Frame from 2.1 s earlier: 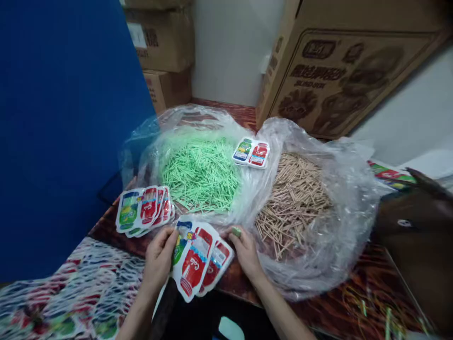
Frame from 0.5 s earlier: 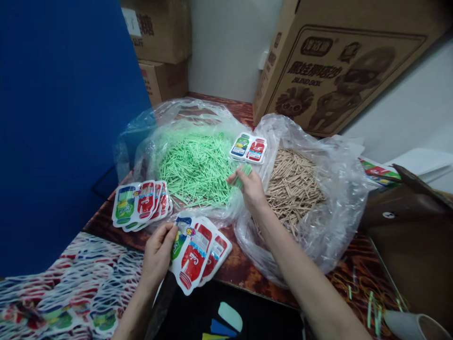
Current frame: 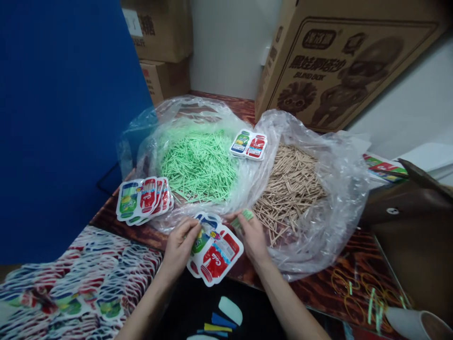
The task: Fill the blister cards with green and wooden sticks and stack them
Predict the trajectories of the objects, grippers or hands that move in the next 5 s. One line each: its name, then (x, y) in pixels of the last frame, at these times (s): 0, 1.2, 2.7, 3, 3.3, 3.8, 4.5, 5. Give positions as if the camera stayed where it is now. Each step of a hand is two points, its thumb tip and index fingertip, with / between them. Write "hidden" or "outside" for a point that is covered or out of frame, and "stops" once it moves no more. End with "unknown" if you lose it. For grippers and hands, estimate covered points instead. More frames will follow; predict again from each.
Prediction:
green and red soda-print pouch: (214, 252) (221, 256) (230, 256) (236, 255) (236, 261) (242, 254) stops
bunch of green sticks: (245, 217) (234, 229) (240, 228) (241, 223) hidden hidden hidden hidden
left hand: (200, 226)/(202, 231) (212, 230)/(218, 229) (220, 232)/(223, 234) (223, 229)/(226, 231) (227, 231)/(229, 230) (236, 261)/(232, 265) (244, 256)/(243, 260) (238, 251)/(236, 254)
right hand: (239, 213)/(235, 216) (222, 230)/(215, 231) (232, 232)/(227, 214) (242, 235)/(238, 214) (247, 236)/(240, 238) (249, 240)/(243, 244) (246, 253)/(237, 248) (261, 240)/(252, 234)

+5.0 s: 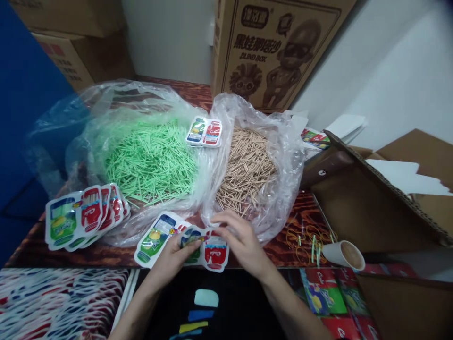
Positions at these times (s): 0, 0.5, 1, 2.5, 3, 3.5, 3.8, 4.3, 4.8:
green and red soda-print pouch: (205, 247) (205, 241) (203, 248) (194, 251) (192, 248) (191, 247) (194, 247) stops
bunch of wooden sticks: hidden hidden hidden hidden (238, 194) (238, 203) (237, 202) (237, 211) (254, 215)
left hand: (201, 243)/(201, 246) (203, 234)/(202, 238) (207, 241)/(203, 243) (196, 240)/(191, 250) (195, 239)/(192, 246) (193, 239)/(192, 242) (196, 237)/(196, 241) stops
right hand: (218, 227)/(209, 224) (219, 227)/(216, 228) (206, 226)/(215, 239) (238, 202)/(236, 204) (234, 193)/(241, 198) (239, 203)/(239, 208) (241, 204)/(236, 207) (237, 214)/(241, 219) (245, 200)/(249, 207)

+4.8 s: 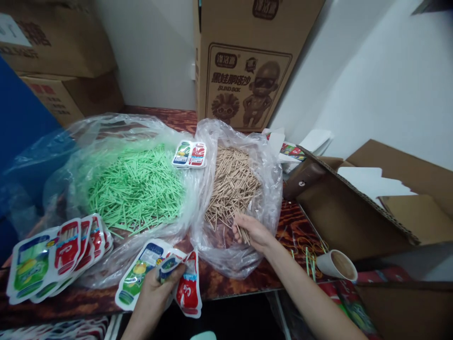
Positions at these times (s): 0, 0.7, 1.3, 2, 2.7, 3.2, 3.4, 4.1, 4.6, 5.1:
green and red soda-print pouch: (183, 280) (186, 276) (187, 277) (186, 278) (173, 267) (175, 269) (175, 270) (178, 270) (176, 274) (175, 276)
bunch of wooden sticks: (243, 232) (228, 225) (225, 231) (224, 234) (224, 234) (224, 235) (223, 235) (223, 234) (223, 233) (234, 214)
left hand: (185, 268)/(185, 270) (187, 266)/(188, 269) (188, 265)/(188, 267) (188, 266)/(189, 271) (173, 260)/(173, 259) (176, 260)/(176, 261) (175, 260)/(175, 261) (176, 262)/(176, 263) (174, 265)/(175, 265) (175, 267)/(174, 269)
right hand: (232, 218)/(237, 224) (221, 225)/(220, 223) (217, 230)/(213, 232) (216, 232)/(211, 234) (216, 233)/(211, 235) (216, 232)/(212, 234) (215, 232)/(212, 234) (216, 232)/(212, 233) (215, 232)/(211, 233) (230, 215)/(229, 217)

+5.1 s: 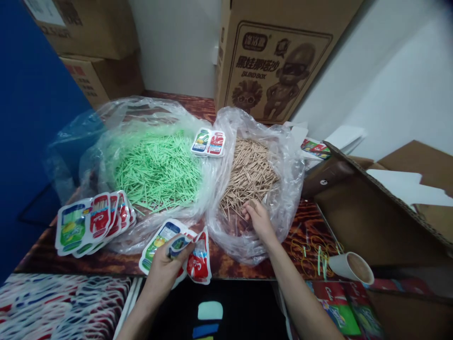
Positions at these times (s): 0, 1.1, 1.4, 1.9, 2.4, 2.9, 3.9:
green and red soda-print pouch: (193, 253) (199, 252) (204, 253) (200, 253) (198, 252) (196, 247) (195, 248)
bunch of wooden sticks: (250, 205) (237, 217) (229, 211) (211, 212) (208, 224) hidden hidden
left hand: (194, 245)/(192, 247) (201, 242)/(199, 248) (205, 243)/(203, 248) (201, 245)/(200, 246) (197, 242)/(197, 243) (198, 239)/(199, 234) (197, 249)/(197, 246)
right hand: (246, 205)/(245, 207) (232, 215)/(230, 217) (233, 197)/(230, 201) (210, 200)/(209, 203) (204, 231)/(197, 224) (211, 231)/(204, 235) (207, 234)/(201, 239)

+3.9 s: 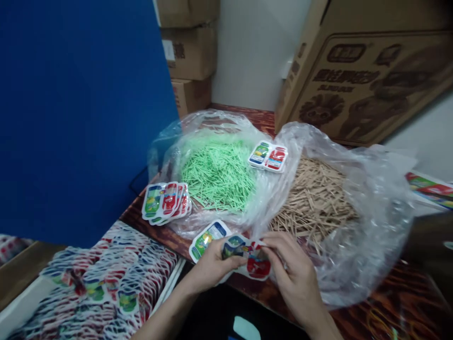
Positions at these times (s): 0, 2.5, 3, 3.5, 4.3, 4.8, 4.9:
bunch of green sticks: hidden hidden hidden (235, 165) (231, 193) (232, 198) (233, 202)
right hand: (262, 247)/(255, 249) (224, 193)/(220, 184) (224, 191)/(222, 192) (237, 173)/(237, 176) (230, 194)/(233, 196) (232, 194)/(234, 196) (230, 202)/(231, 207)

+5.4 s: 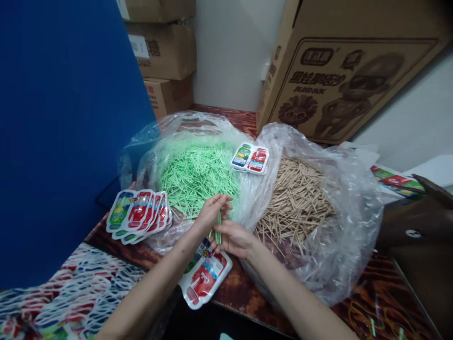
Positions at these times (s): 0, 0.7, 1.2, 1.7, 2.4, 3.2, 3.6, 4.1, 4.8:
bunch of green sticks: (219, 229) (234, 248) (234, 254) (234, 195) (230, 186) (238, 248) (240, 255) stops
green and red soda-print pouch: (203, 273) (202, 267) (200, 267) (200, 267) (192, 259) (194, 257) (192, 258) (191, 257) (199, 267)
left hand: (230, 195)/(233, 201) (191, 239)/(191, 248) (195, 249)/(194, 237) (191, 244)/(189, 250) (184, 242)/(187, 243) (185, 241)/(188, 240) (184, 241)/(187, 240) (184, 241)/(186, 241) (198, 248)/(201, 249)
right hand: (210, 224)/(211, 229) (228, 248)/(224, 251) (226, 252)/(221, 257) (231, 197)/(230, 199) (229, 190)/(226, 192) (232, 247)/(228, 239) (233, 253)/(227, 253) (230, 252)/(223, 252) (230, 252)/(222, 253)

